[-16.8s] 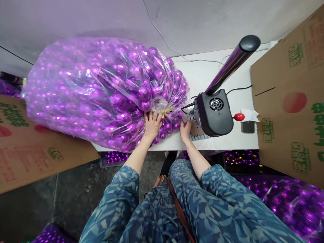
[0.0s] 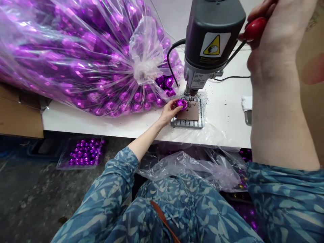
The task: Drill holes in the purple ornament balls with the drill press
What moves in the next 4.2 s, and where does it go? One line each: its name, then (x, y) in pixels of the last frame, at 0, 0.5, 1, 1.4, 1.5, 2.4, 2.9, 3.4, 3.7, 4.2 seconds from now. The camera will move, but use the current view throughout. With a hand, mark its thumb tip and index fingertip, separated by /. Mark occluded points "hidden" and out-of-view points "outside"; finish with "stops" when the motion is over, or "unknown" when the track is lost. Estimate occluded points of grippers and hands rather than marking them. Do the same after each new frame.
drill press lever with red knob: hidden hidden hidden (231, 75) (230, 76) (227, 75) (229, 69) (231, 64) stops
shiny purple ornament ball: (182, 105) (187, 106) (189, 107) (189, 107) (189, 107) (189, 107) (181, 152) hidden hidden hidden
left hand: (184, 106)/(180, 100) (189, 111)/(186, 101) (192, 113)/(188, 103) (192, 113)/(188, 103) (192, 113)/(187, 103) (192, 113)/(187, 103) (182, 159)/(184, 147) (184, 146)/(179, 148) (173, 91)/(174, 92) (170, 94)/(171, 86)

